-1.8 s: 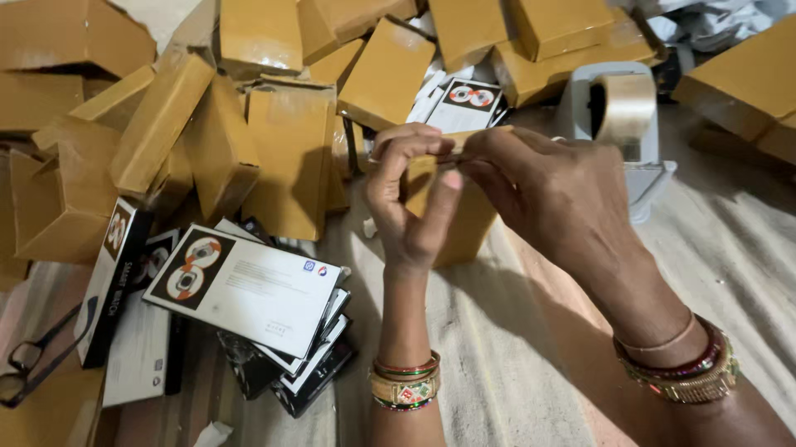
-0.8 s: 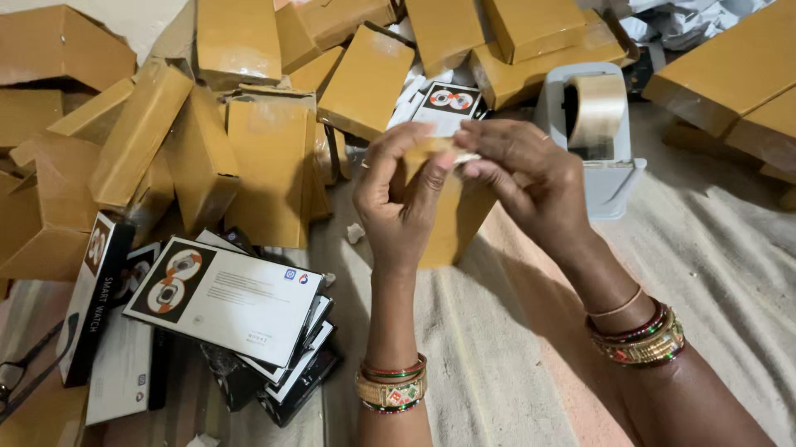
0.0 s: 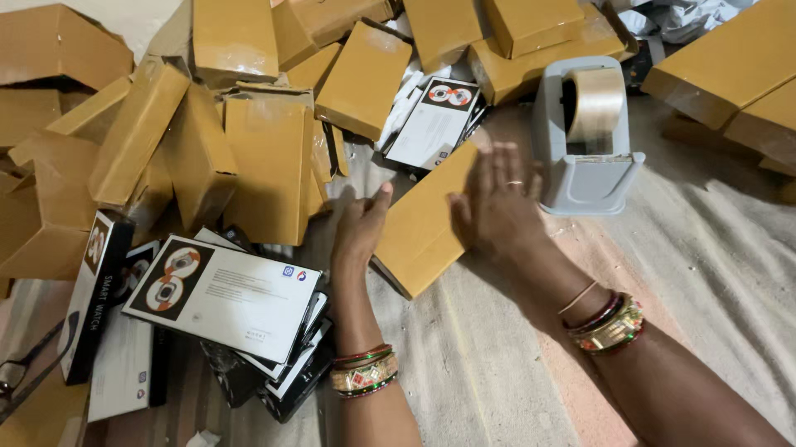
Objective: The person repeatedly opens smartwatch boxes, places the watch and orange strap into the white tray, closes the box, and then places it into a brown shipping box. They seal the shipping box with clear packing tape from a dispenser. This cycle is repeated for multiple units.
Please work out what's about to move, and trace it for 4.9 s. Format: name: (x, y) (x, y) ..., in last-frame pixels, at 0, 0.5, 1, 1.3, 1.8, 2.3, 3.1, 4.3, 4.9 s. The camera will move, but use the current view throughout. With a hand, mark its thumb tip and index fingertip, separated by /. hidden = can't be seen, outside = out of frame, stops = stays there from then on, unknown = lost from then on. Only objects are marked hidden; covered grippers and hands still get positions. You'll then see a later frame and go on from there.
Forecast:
brown shipping box: (438, 221) (439, 224) (447, 172) (442, 184) (444, 194) (436, 195) (764, 57) (781, 73) (781, 73)
black smartwatch box lid: hidden hidden hidden hidden hidden hidden hidden (468, 160) (463, 190)
white smartwatch box tray: (433, 123) (433, 123) (433, 123) (433, 123) (433, 123) (433, 123) (433, 123) (463, 163) (461, 201)
left hand: (391, 186)/(386, 219) (385, 187)/(380, 221) (364, 159)/(367, 157) (370, 184)/(361, 178) (379, 186)/(366, 201) (376, 188)/(356, 187) (375, 172)/(363, 170) (451, 165)/(458, 178) (442, 191)/(458, 194)
right hand: (460, 198)/(490, 157) (406, 220)/(438, 154) (542, 125)/(504, 120) (507, 150)/(494, 144) (392, 265)/(390, 193) (476, 172)/(514, 139) (746, 103)/(781, 77) (485, 156)/(482, 151) (478, 220)/(480, 171)

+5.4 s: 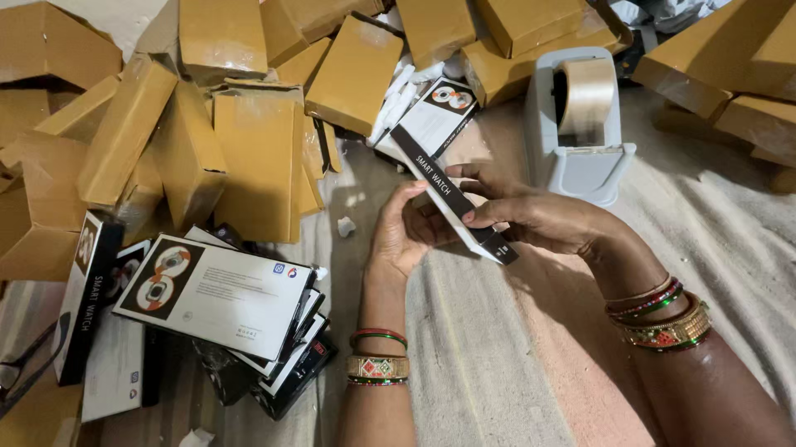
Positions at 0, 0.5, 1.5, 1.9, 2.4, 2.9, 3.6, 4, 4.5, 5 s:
black smartwatch box lid: (454, 195) (442, 194) (423, 181) (471, 140) (484, 179) stops
white smartwatch box tray: (442, 205) (431, 206) (406, 203) (401, 194) (428, 207) (342, 176) (346, 180) (349, 185) (359, 181) (364, 185)
smartwatch body: hidden hidden hidden (363, 161) hidden hidden (524, 195) (524, 195) (524, 195) (530, 186)
grey tape dispenser with tape roll: (580, 125) (580, 125) (580, 125) (580, 125) (580, 125) (580, 125) (576, 120) (574, 122) (586, 113) (598, 113)
left hand: (416, 181)/(441, 181) (412, 172)/(446, 173) (399, 174)/(428, 167) (379, 189)/(389, 168) (461, 231)/(396, 163) (352, 175)/(359, 158) (355, 173)/(360, 163) (361, 176)/(367, 164) stops
right hand: (470, 222)/(450, 174) (458, 228)/(437, 171) (451, 234)/(435, 161) (475, 186)/(478, 132) (487, 196)/(490, 146) (531, 170)/(524, 148) (550, 155)/(611, 64) (548, 170)/(652, 59) (561, 149)/(645, 43) (514, 197)/(511, 173)

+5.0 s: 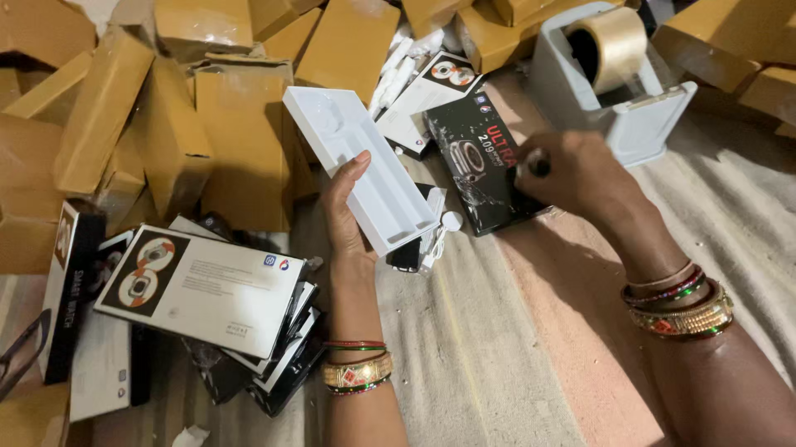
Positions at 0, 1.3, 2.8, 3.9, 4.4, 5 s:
white smartwatch box tray: (361, 169) (428, 193) (434, 223) (431, 216) (441, 229) (454, 256)
smartwatch body: (536, 166) (571, 159) (522, 127) (576, 228) (509, 124) (497, 162)
left hand: (359, 158)/(368, 145) (410, 162)/(449, 168) (403, 157)/(471, 181) (404, 158)/(466, 177) (421, 166)/(470, 186) (432, 176)/(479, 204)
right hand: (519, 178)/(516, 154) (609, 71)/(514, 110) (501, 127)/(507, 110) (582, 242)/(602, 225) (527, 134)/(502, 91) (494, 164)/(483, 150)

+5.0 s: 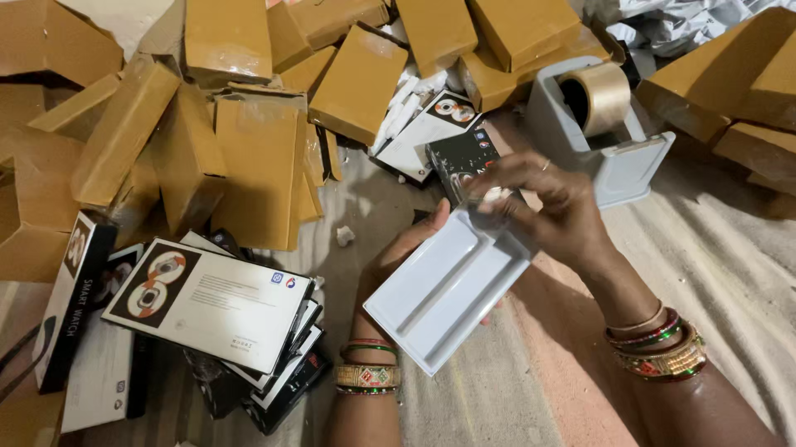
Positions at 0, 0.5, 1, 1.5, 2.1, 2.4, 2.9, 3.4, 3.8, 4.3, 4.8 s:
white smartwatch box tray: (450, 283) (441, 275) (426, 234) (372, 201) (371, 197) (408, 201) (401, 198) (364, 197) (359, 195) (394, 199) (430, 206)
smartwatch body: (493, 199) (467, 201) (423, 167) (339, 149) (329, 150) (368, 150) (359, 150) (313, 164) (306, 163) (349, 154) (398, 152)
white charging cable: hidden hidden hidden (430, 281) (463, 199) (471, 194) (402, 232) (368, 229) (364, 227) (392, 231) (419, 244)
black ribbed watch strap: hidden hidden hidden (400, 279) (400, 279) (400, 279) (400, 279) (400, 279) (405, 268) (485, 174) (446, 217)
left hand: (433, 209)/(475, 236) (420, 206)/(468, 226) (373, 174)/(461, 186) (296, 182)/(385, 155) (302, 181)/(375, 150) (349, 173)/(398, 151) (341, 175)/(393, 157) (297, 188)/(351, 148) (289, 189)/(341, 148) (333, 174)/(388, 154) (377, 170)/(423, 159)
right hand: (489, 200)/(480, 187) (478, 220)/(462, 194) (494, 184)/(487, 168) (432, 279)/(420, 253) (480, 222)/(478, 210) (477, 200)/(479, 201) (463, 206)/(454, 196) (420, 277)/(406, 250) (431, 268)/(418, 251) (493, 179)/(495, 167) (457, 212)/(469, 203)

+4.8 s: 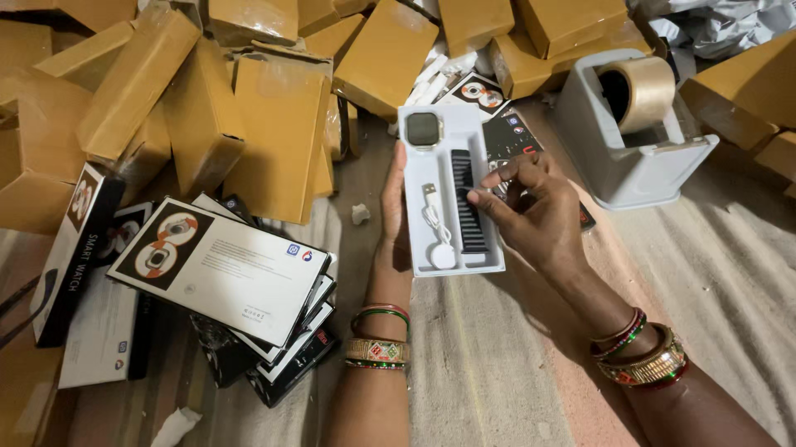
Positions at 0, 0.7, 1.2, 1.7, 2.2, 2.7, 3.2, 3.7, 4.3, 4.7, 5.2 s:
white smartwatch box tray: (450, 190) (393, 174) (437, 183) (405, 176) (386, 172) (432, 181) (446, 185) (426, 176) (380, 175) (456, 185) (453, 184)
smartwatch body: (423, 129) (345, 131) (397, 129) (360, 134) (336, 132) (387, 131) (408, 136) (378, 130) (326, 142) (414, 134) (407, 132)
white charging cable: (437, 228) (379, 208) (419, 217) (396, 214) (377, 213) (425, 216) (448, 220) (430, 213) (389, 207) (451, 222) (449, 229)
black ribbed watch strap: (466, 202) (419, 180) (456, 200) (437, 190) (419, 184) (463, 195) (480, 200) (459, 188) (413, 177) (488, 214) (484, 202)
black watch strap with buckle: hidden hidden (470, 169) (424, 166) (401, 161) (448, 170) (465, 173) (443, 163) (396, 161) (467, 172) (472, 171)
white paper leaflet: (420, 267) (420, 267) (420, 267) (420, 267) (465, 205) (509, 146) (494, 170) (469, 256) (481, 180) (491, 152) (449, 185)
left hand: (399, 146)/(448, 139) (320, 153)/(384, 119) (375, 147)/(426, 133) (334, 152)/(411, 128) (310, 156)/(376, 120) (370, 150)/(418, 136) (389, 150)/(436, 138) (361, 154)/(401, 132) (315, 162)/(356, 126) (394, 152)/(440, 140) (389, 150)/(436, 134)
right hand: (478, 199)/(492, 190) (444, 249)/(435, 238) (488, 187)/(493, 180) (493, 183)/(488, 180) (449, 240)/(441, 228) (537, 167)/(542, 159) (499, 183)/(501, 171) (505, 180)/(507, 176) (504, 195)/(506, 183) (510, 175)/(527, 157) (527, 160)/(524, 167)

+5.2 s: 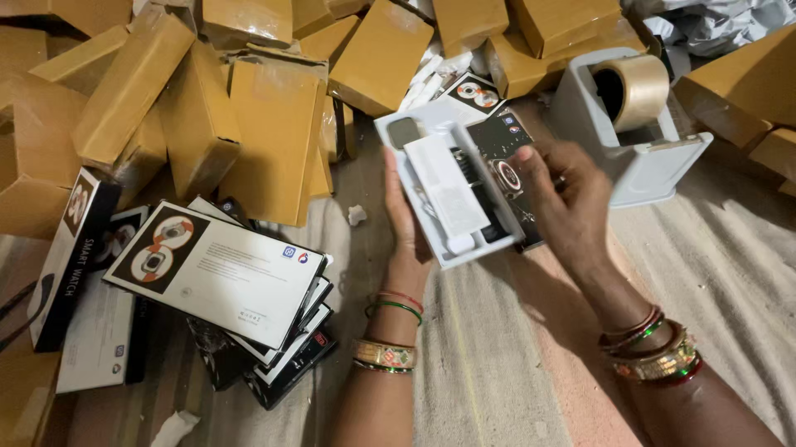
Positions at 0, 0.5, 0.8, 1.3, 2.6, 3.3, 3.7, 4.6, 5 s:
black smartwatch box lid: (512, 176) (501, 142) (440, 167) (435, 178) (494, 170) (553, 130) (555, 132) (734, 56) outside
white smartwatch box tray: (449, 184) (409, 177) (418, 193) (421, 190) hidden hidden hidden hidden hidden
smartwatch body: (403, 132) (359, 138) hidden hidden hidden hidden hidden hidden hidden
white charging cable: (445, 228) (409, 208) hidden hidden hidden hidden hidden hidden hidden
black ribbed watch strap: (480, 201) (446, 183) hidden hidden hidden hidden hidden hidden hidden
black watch strap with buckle: (468, 170) (425, 161) hidden hidden hidden hidden hidden hidden hidden
white paper leaflet: (445, 185) (414, 183) hidden hidden hidden hidden hidden hidden hidden
brown shipping box: (275, 139) (275, 139) (275, 139) (275, 139) (283, 141) (374, 180) (392, 198) (494, 145) (543, 151)
left hand: (384, 150)/(432, 134) (344, 163)/(379, 135) (381, 161)/(407, 143) (385, 159)/(434, 143) (283, 193)/(292, 189) (443, 164)/(477, 172) (365, 166)/(284, 172) (476, 150)/(439, 118) (462, 151)/(454, 148)
right hand: (522, 159)/(520, 166) (499, 193)/(529, 154) (448, 226)/(475, 157) (440, 258)/(460, 165) (517, 169)/(505, 170) (573, 135)/(565, 136) (568, 139)/(565, 142) (675, 108)/(629, 112) (676, 136)/(631, 108)

